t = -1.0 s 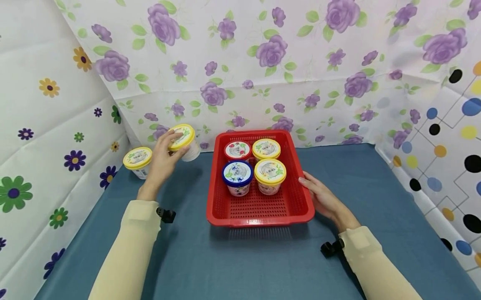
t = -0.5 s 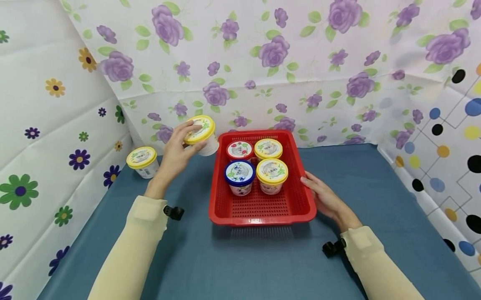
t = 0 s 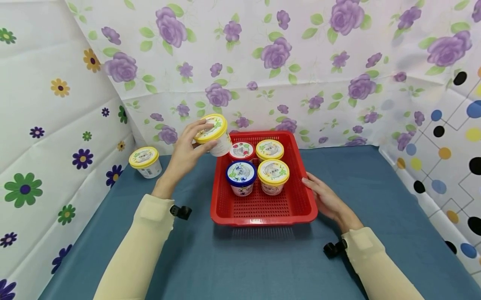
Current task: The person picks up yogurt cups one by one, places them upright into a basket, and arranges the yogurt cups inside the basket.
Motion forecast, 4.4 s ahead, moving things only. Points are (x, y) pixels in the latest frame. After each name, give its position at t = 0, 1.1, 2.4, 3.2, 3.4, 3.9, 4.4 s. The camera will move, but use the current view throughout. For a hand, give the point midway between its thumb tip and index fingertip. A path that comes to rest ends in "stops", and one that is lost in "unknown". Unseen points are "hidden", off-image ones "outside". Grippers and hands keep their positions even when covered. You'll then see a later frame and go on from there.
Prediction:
white yogurt cup with yellow lid: (214, 134) (233, 140) (249, 145) (267, 158) (269, 163) (275, 175) (275, 182)
left hand: (213, 135) (228, 140) (245, 145) (263, 159) (265, 163) (270, 174) (272, 182)

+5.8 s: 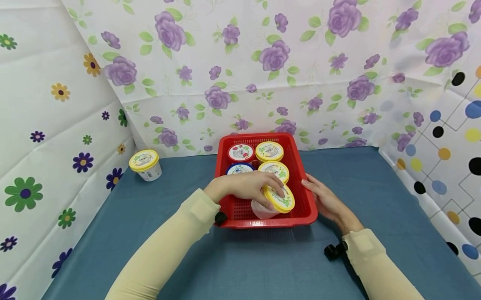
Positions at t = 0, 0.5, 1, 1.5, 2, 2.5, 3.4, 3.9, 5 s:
white yogurt cup with yellow lid: (274, 200) (273, 203) (272, 203) (271, 205) (267, 205) stops
left hand: (274, 202) (272, 206) (271, 207) (272, 206) (266, 205) (262, 204) (261, 204) (259, 204) (260, 200)

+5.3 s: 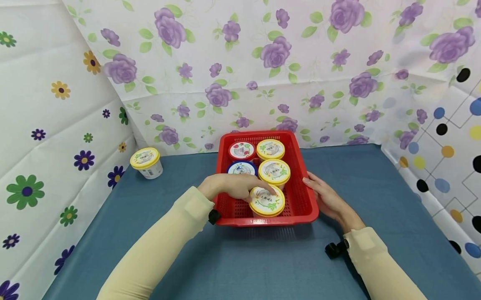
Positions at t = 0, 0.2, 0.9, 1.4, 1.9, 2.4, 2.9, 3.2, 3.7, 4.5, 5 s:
white yogurt cup with yellow lid: (267, 203) (268, 202) (276, 202) (275, 202) (280, 202) stops
left hand: (260, 199) (261, 199) (268, 199) (266, 199) (270, 199) (272, 200) (273, 199) (273, 199) (273, 199) (270, 199) (269, 192)

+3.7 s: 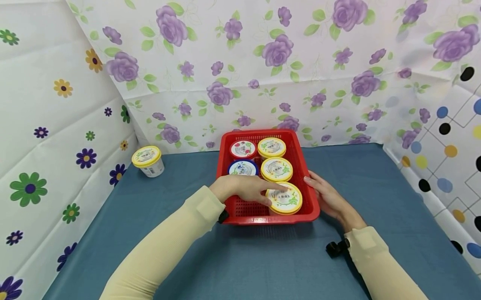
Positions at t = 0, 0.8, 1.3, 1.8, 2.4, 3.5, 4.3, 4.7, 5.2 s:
left hand: (274, 198) (271, 197) (270, 190) (266, 186) (253, 168) (216, 148) (200, 143) (191, 138) (171, 141)

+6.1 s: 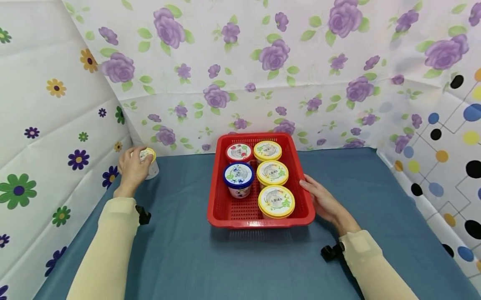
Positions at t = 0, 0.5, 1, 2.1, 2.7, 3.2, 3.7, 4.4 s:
white yogurt cup with yellow lid: (143, 163) (144, 163) (144, 163) (145, 163) (151, 166) (156, 168) (156, 168) (157, 163)
left hand: (149, 150) (144, 154) (145, 157) (147, 157) (154, 161) (158, 164) (160, 164) (159, 158)

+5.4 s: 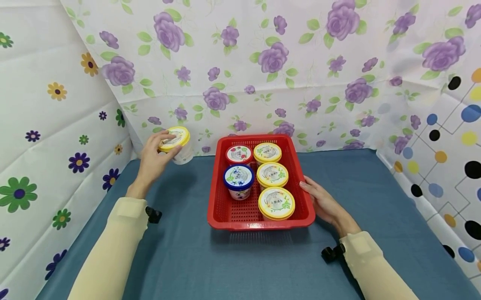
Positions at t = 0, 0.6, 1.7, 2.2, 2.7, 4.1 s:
white yogurt cup with yellow lid: (177, 145) (206, 143) (241, 175) (244, 183) (244, 191) (241, 202)
left hand: (178, 141) (205, 142) (235, 174) (241, 181) (241, 191) (240, 204)

